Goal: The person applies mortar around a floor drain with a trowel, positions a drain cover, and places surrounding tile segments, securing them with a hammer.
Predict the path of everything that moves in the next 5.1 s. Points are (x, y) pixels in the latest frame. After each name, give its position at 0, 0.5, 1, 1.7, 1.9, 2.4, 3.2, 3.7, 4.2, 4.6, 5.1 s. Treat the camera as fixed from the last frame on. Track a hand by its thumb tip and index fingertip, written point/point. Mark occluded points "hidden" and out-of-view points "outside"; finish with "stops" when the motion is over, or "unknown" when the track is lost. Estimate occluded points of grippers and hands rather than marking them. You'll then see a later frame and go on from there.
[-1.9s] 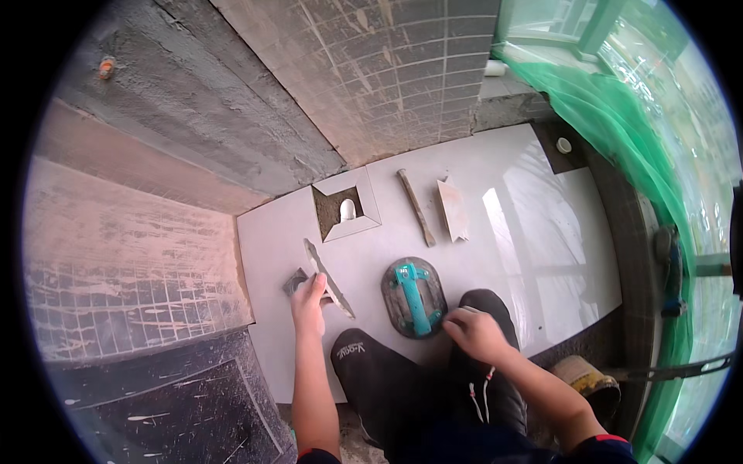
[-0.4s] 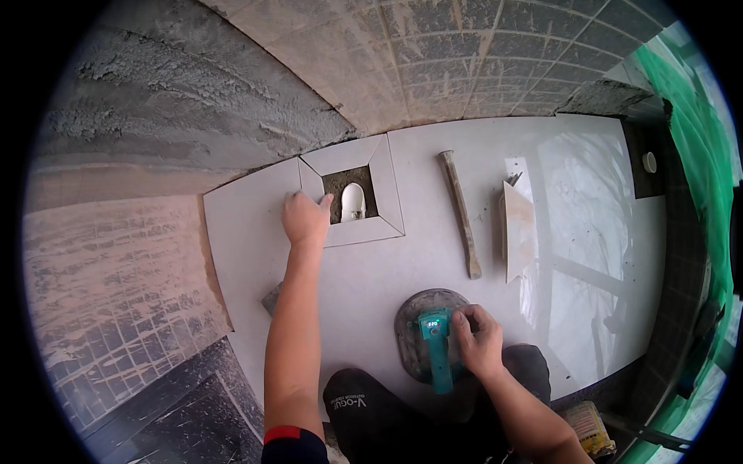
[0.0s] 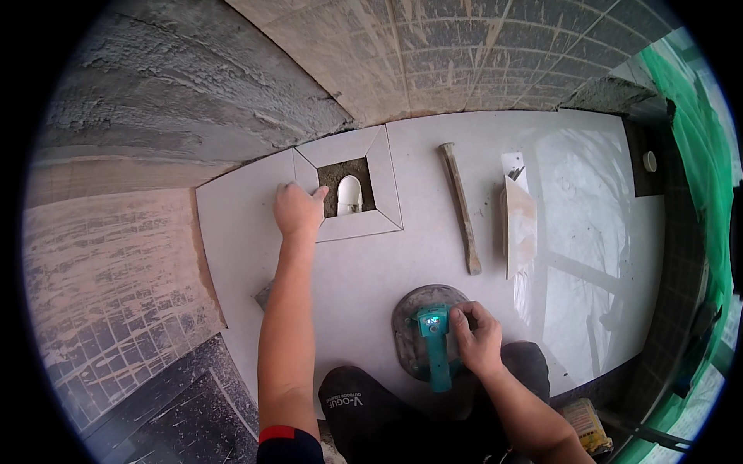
steel chisel: (461, 209) (461, 209) (469, 197) (359, 226) (352, 225) (359, 225) (356, 214) (361, 215) (360, 222) stops
left hand: (324, 191)/(300, 195) (319, 194)/(300, 195) (322, 222)/(307, 188) (319, 222)/(295, 187) (318, 222)/(292, 186) (314, 218)/(289, 184) (311, 217)/(303, 191) (307, 214)/(292, 187) (306, 213)/(285, 180) stops
right hand: (455, 312)/(456, 313) (461, 309)/(467, 302) (470, 232)/(475, 202) (382, 255)/(365, 233) (375, 254)/(359, 232) (378, 249)/(366, 231) (370, 234)/(361, 219) (375, 237)/(368, 222) (378, 245)/(369, 230) (375, 244)/(364, 227) (373, 242)/(365, 227)

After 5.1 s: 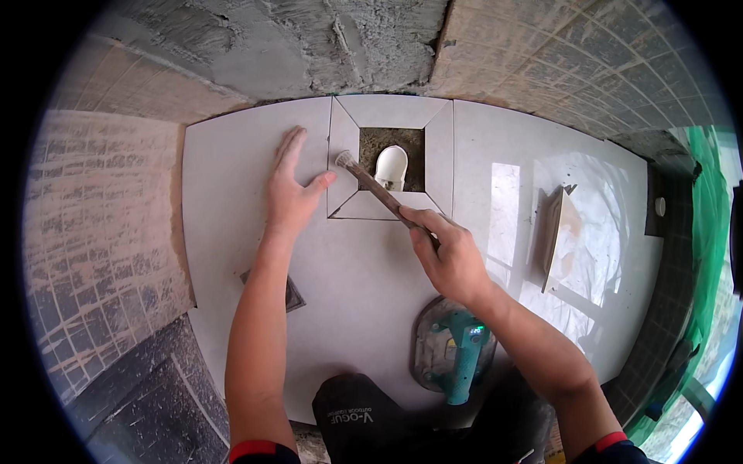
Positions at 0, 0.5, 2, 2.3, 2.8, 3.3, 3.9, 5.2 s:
steel chisel: (391, 203) (397, 206) (438, 208) (480, 265) (495, 259) (500, 248) (503, 248) (506, 230)
left hand: (327, 174)/(302, 131) (330, 146)/(294, 109) (321, 129)/(280, 108) (321, 155)/(274, 119) (319, 213)/(285, 160) (378, 268)/(346, 217) (374, 274)/(336, 223) (360, 116)/(361, 120)
right hand: (418, 231)/(409, 211) (427, 240)/(418, 222) (466, 256)/(459, 231) (502, 324)/(494, 302) (508, 310)/(499, 290) (508, 298)/(501, 278) (508, 294)/(503, 274) (498, 274)/(507, 264)

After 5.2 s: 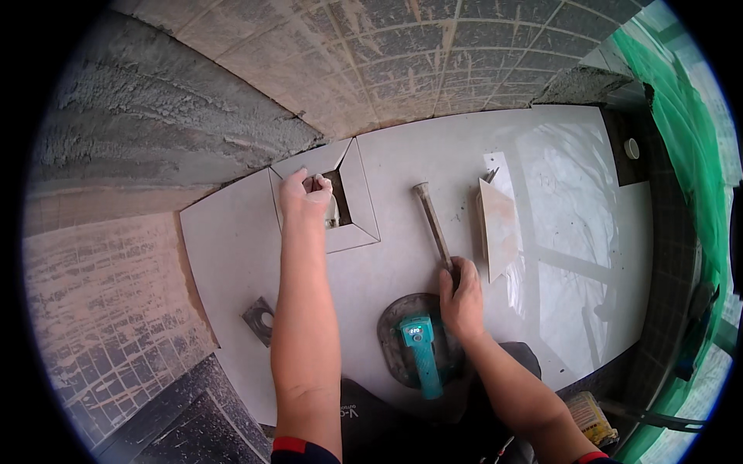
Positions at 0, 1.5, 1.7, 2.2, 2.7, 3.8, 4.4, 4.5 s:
white trapezoid tile segment: (313, 160) (304, 168) (300, 230) outside outside outside stops
steel chisel: (437, 233) (434, 232) (445, 231) (447, 259) stops
left hand: (300, 171)/(303, 173) (301, 183)/(303, 179) (288, 242)/(288, 239) (289, 455)/(323, 421) outside/(478, 460) outside outside outside
right hand: (446, 274)/(454, 262) (443, 272)/(451, 258) (452, 268)/(461, 254) (474, 342)/(478, 332) outside outside stops

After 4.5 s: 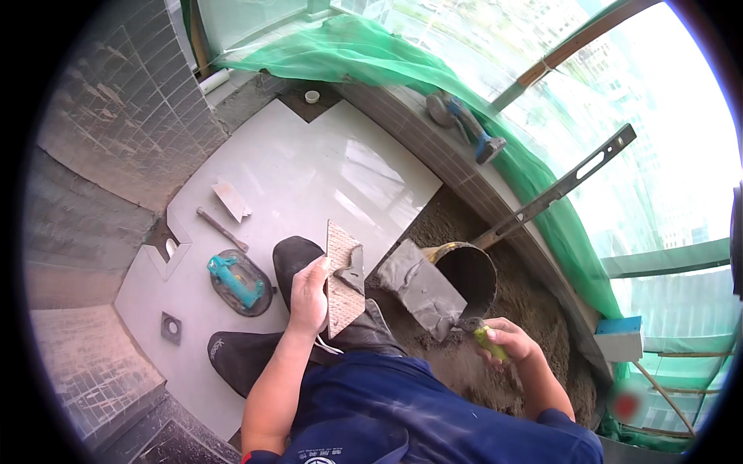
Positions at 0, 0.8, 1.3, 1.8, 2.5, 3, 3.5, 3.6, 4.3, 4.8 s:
white trapezoid tile segment: (345, 280) (284, 255) (306, 274) (301, 293) (280, 322) (303, 342) (215, 308) (221, 310) (203, 328) (197, 342)
trowel with green handle: (432, 298) (444, 290) (368, 276) (369, 257) (357, 253) (334, 215) (316, 326) (307, 314) (315, 301) (312, 298)
left hand: (326, 260)/(346, 263) (253, 247)/(277, 228) (273, 256)/(309, 245) (276, 279)/(306, 270) (245, 300)/(291, 285) (270, 326)/(321, 315) (227, 333)/(213, 278) (238, 334)/(212, 282) (223, 342)/(182, 307) (217, 362)/(176, 317)
right hand: (489, 334)/(467, 339) (438, 340)/(441, 322) (437, 329)/(441, 317) (447, 306)/(454, 306) (453, 312)/(463, 283) (428, 272)/(450, 260) (409, 336)/(396, 362) (395, 339)/(381, 362) (403, 335)/(395, 352) (403, 340)/(406, 355)

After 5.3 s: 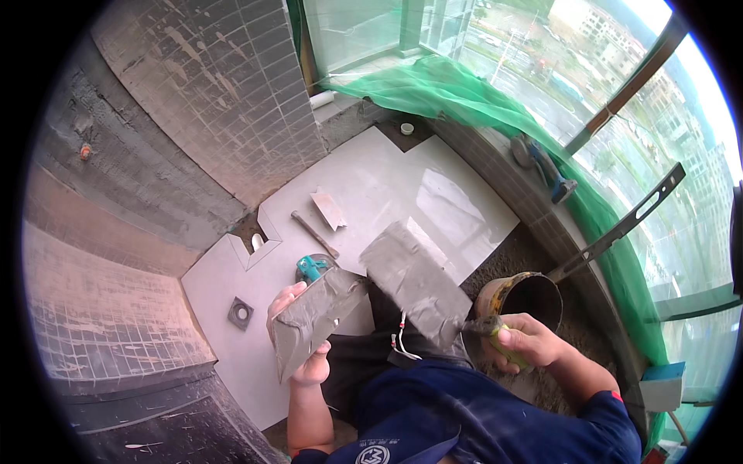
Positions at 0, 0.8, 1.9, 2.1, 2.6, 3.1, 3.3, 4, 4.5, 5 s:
white trapezoid tile segment: (313, 317) (296, 295) (268, 233) (260, 229) (245, 226) stops
steel chisel: (315, 234) (315, 234) (315, 234) (315, 234) (315, 234) (315, 234) (315, 234) (315, 234) (304, 223) (266, 227)
trowel with green handle: (425, 292) (574, 327) hidden hidden hidden hidden hidden hidden hidden hidden
left hand: (330, 341)/(285, 292) (270, 306)/(279, 286) (260, 237)/(273, 244) (254, 228)/(266, 233) (251, 225)/(257, 228) (253, 230)/(255, 228) (252, 229)/(255, 228) (252, 228)/(247, 222) (259, 226)/(251, 222) (252, 231)/(245, 229)
right hand: (500, 329)/(495, 352) (572, 342)/(578, 340) (286, 241)/(269, 226) (273, 227)/(261, 217) (260, 222)/(252, 214) (258, 227)/(250, 215) (259, 227)/(251, 218) (320, 238)/(326, 230) (311, 235)/(312, 228) (277, 237)/(269, 225)

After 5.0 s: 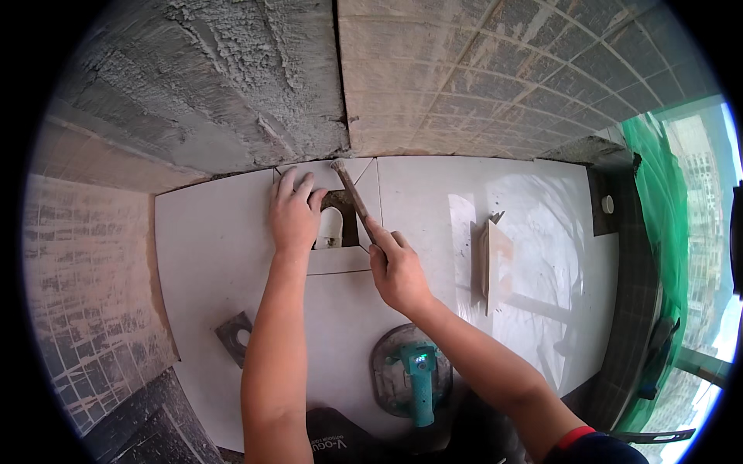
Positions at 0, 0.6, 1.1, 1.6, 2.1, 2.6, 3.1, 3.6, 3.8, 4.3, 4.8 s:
steel chisel: (363, 215) (355, 220) (352, 219) (352, 222) (346, 217) (360, 219) (370, 214) (359, 212) (351, 217) (352, 220) (364, 218)
left hand: (322, 190)/(309, 175) (321, 191)/(309, 177) (324, 212)/(313, 190) (329, 217)/(315, 189) (326, 220)/(314, 189) (326, 221)/(314, 189) (336, 221)/(337, 186) (336, 225)/(327, 189) (334, 223)/(319, 192) (312, 207)/(303, 179) (327, 212)/(314, 181)
right hand: (375, 253)/(372, 218) (371, 257)/(365, 227) (370, 249)/(363, 225) (372, 255)/(363, 231) (364, 244)/(359, 222) (376, 247)/(371, 226) (386, 246)/(380, 226) (377, 240)/(370, 217) (370, 243)/(363, 221) (372, 246)/(365, 230) (384, 249)/(376, 228)

